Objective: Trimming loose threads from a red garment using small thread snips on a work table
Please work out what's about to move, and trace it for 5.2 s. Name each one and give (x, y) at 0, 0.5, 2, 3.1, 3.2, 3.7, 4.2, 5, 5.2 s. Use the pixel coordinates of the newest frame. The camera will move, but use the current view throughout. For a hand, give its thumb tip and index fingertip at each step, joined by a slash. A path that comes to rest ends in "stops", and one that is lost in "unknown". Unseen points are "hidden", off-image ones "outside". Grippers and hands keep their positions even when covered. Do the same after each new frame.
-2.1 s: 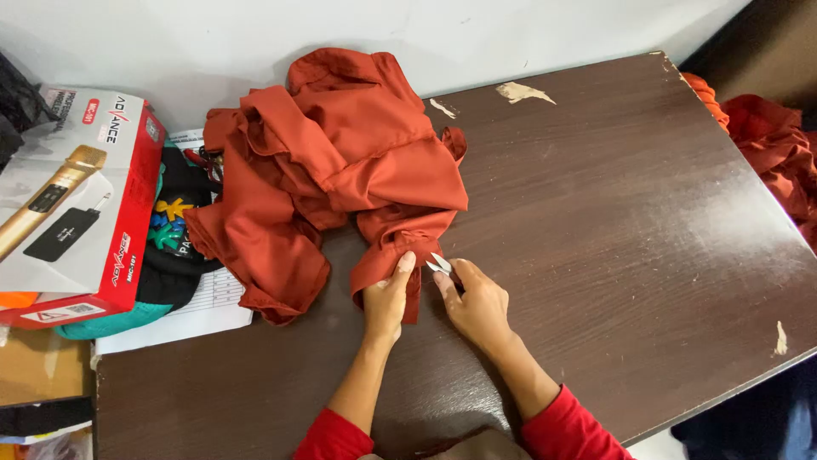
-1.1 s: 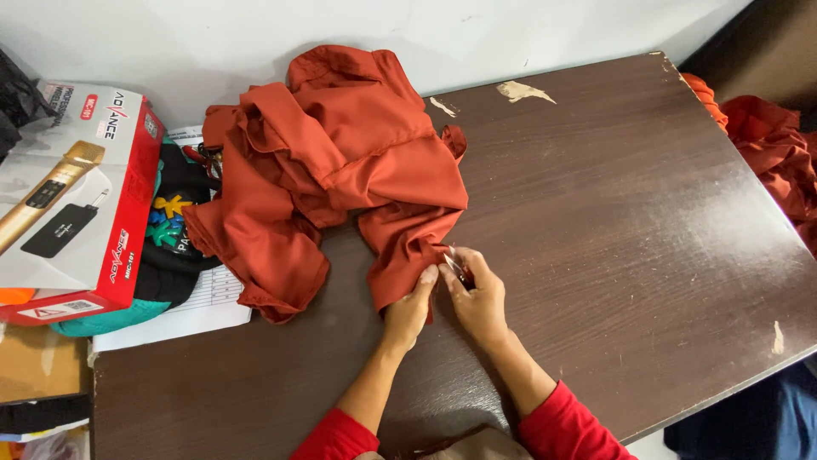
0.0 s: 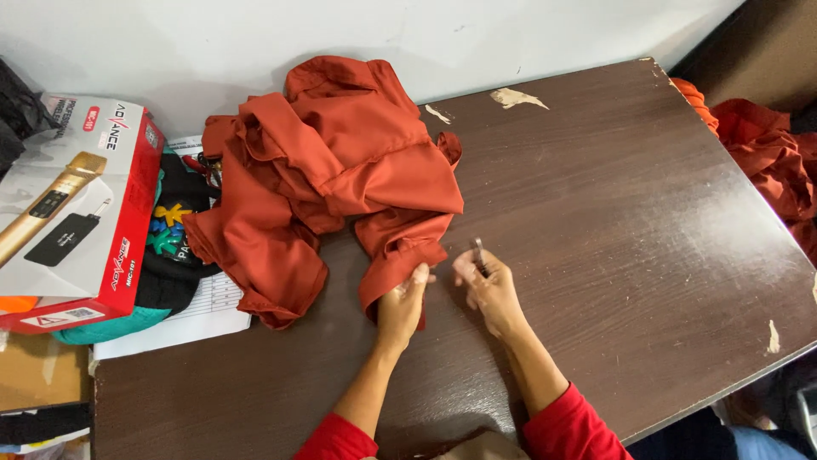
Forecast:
small thread snips: (480, 259) (459, 274) (452, 270) (446, 297) (455, 341) (459, 264) (477, 257) (455, 268) (445, 275)
left hand: (424, 267)/(427, 262) (447, 276)/(435, 250) (405, 262)/(403, 251) (407, 268)/(404, 257) (405, 265)/(401, 254) (416, 259)/(411, 250) (441, 279)/(449, 264) (411, 262)/(411, 253) (414, 264)/(415, 257)
right hand: (457, 258)/(458, 263) (447, 274)/(453, 274) (439, 282)/(443, 263) (444, 308)/(435, 319) (446, 343)/(426, 340) (431, 277)/(435, 272) (449, 260)/(453, 268) (446, 277)/(450, 260) (435, 285)/(442, 268)

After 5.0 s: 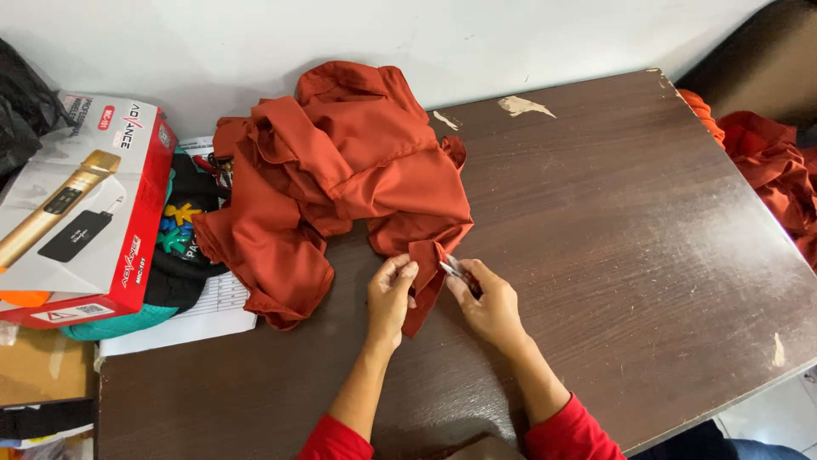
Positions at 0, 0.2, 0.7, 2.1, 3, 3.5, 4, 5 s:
small thread snips: (460, 273) (449, 280) (451, 279) (451, 280) (575, 255) (468, 275) (455, 276) (477, 278)
left hand: (416, 266)/(415, 257) (418, 268)/(420, 261) (429, 271)/(429, 266) (432, 272)/(432, 267) (419, 269)/(420, 260) (437, 271)/(431, 267) (419, 266)/(420, 270) (425, 272)/(420, 244)
right hand: (450, 282)/(455, 265) (439, 290)/(446, 273) (442, 285)/(449, 273) (446, 288)/(450, 275) (566, 243)/(543, 262) (439, 277)/(448, 252) (440, 281)/(447, 268) (446, 270)/(451, 255)

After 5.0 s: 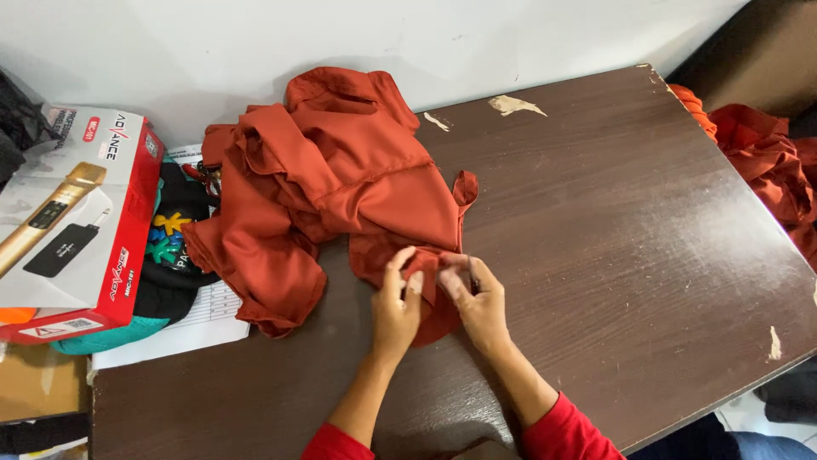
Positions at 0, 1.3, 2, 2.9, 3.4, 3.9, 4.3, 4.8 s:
small thread snips: (470, 280) (451, 284) (450, 282) (466, 273) (458, 318) (478, 281) (465, 300) (450, 286)
left hand: (418, 275)/(411, 247) (420, 272)/(421, 261) (437, 280)/(436, 270) (435, 279)/(434, 271) (396, 267)/(401, 260) (435, 276)/(437, 271) (422, 273)/(424, 263) (411, 269)/(412, 258)
right hand: (439, 273)/(443, 258) (439, 291)/(448, 277) (443, 288)/(450, 279) (448, 276)/(458, 279) (435, 329)/(432, 336) (444, 277)/(448, 269) (436, 299)/(434, 299) (436, 293)/(444, 278)

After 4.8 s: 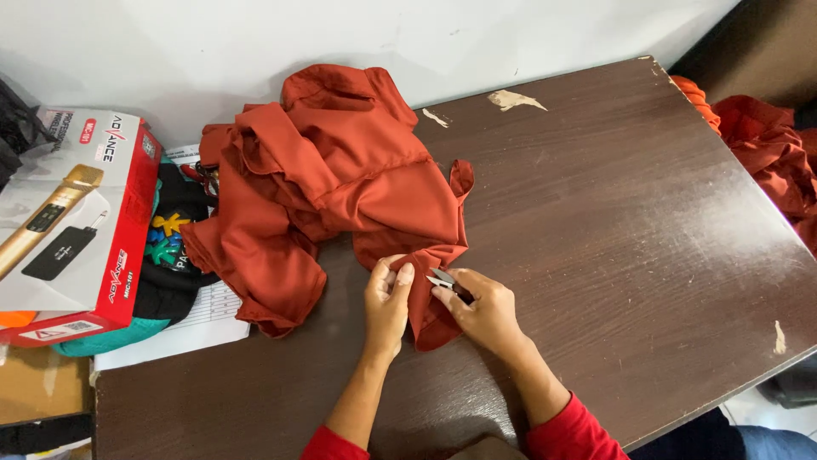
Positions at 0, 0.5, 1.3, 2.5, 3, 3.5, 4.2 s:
small thread snips: (449, 284) (449, 285) (437, 297) (502, 255) (469, 279) (467, 273) (467, 271)
left hand: (411, 266)/(411, 256) (417, 269)/(418, 259) (387, 264)/(389, 256) (370, 257)/(357, 248) (428, 270)/(420, 257) stops
right hand: (435, 291)/(443, 275) (438, 290)/(441, 280) (422, 299)/(424, 287) (479, 258)/(477, 262) (435, 281)/(440, 284) (441, 269)/(442, 282) (443, 272)/(444, 283)

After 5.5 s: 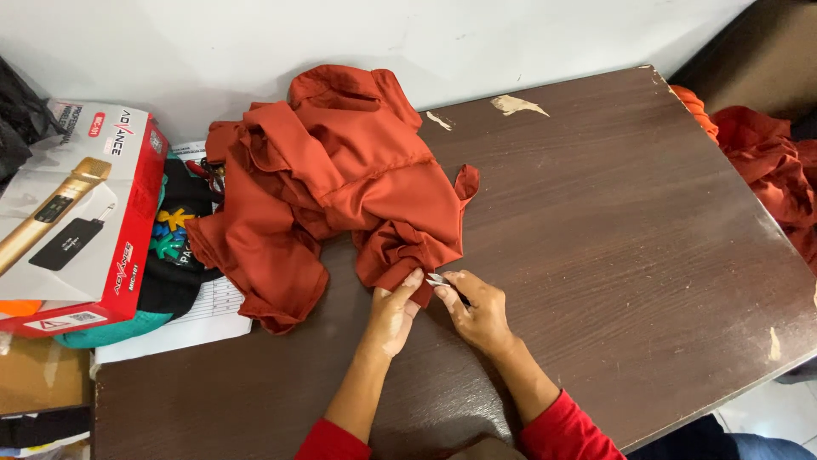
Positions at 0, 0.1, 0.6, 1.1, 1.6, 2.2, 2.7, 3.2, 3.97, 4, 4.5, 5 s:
small thread snips: (446, 284) (447, 285) (450, 281) (448, 282) (449, 284) (458, 288) (447, 301) (450, 288) (456, 278) (456, 270) (479, 262) (460, 284)
left hand: (422, 275)/(415, 264) (421, 272)/(413, 263) (417, 269)/(412, 260) (417, 271)/(412, 263) (418, 269)/(413, 261) (425, 271)/(421, 263) (413, 271)/(411, 263) (416, 273)/(413, 266) (425, 277)/(423, 273) (425, 278)/(423, 274) (438, 287)/(442, 271) (420, 272)/(421, 287)
right hand: (435, 288)/(439, 277) (439, 284)/(442, 277) (439, 286)/(447, 272) (437, 288)/(445, 272) (439, 285)/(444, 276) (436, 286)/(445, 277) (428, 314)/(432, 295) (436, 297)/(443, 277) (439, 275)/(443, 281) (442, 273)/(446, 280) (457, 265)/(459, 272) (436, 285)/(440, 267)

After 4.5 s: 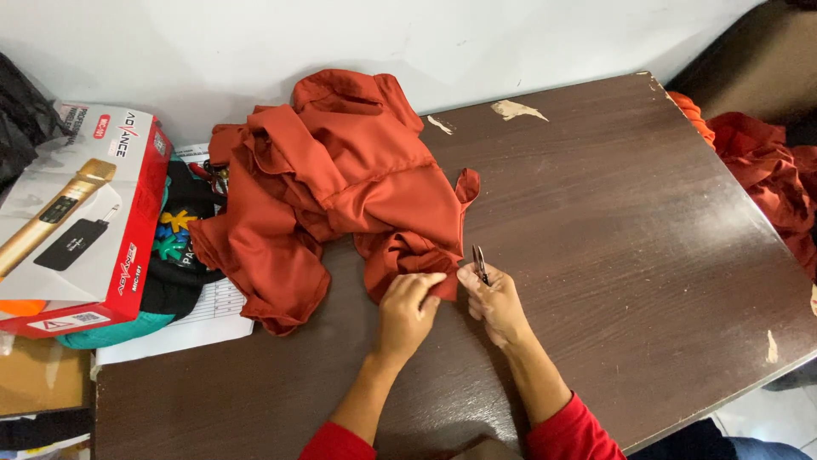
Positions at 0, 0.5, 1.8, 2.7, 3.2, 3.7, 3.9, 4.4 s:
small thread snips: (480, 266) (461, 288) (463, 279) (458, 283) (464, 283) (453, 289) (455, 281) (454, 283)
left hand: (440, 291)/(443, 275) (421, 276)/(422, 290) (421, 274)/(428, 267) (432, 276)/(437, 270) (432, 276)/(434, 268) (421, 271)/(422, 263) stops
right hand: (458, 269)/(460, 276) (437, 288)/(441, 271) (450, 286)/(455, 272) (447, 286)/(453, 275) (449, 286)/(450, 289) (443, 300)/(445, 285) (443, 291)/(453, 275) (443, 291)/(452, 277)

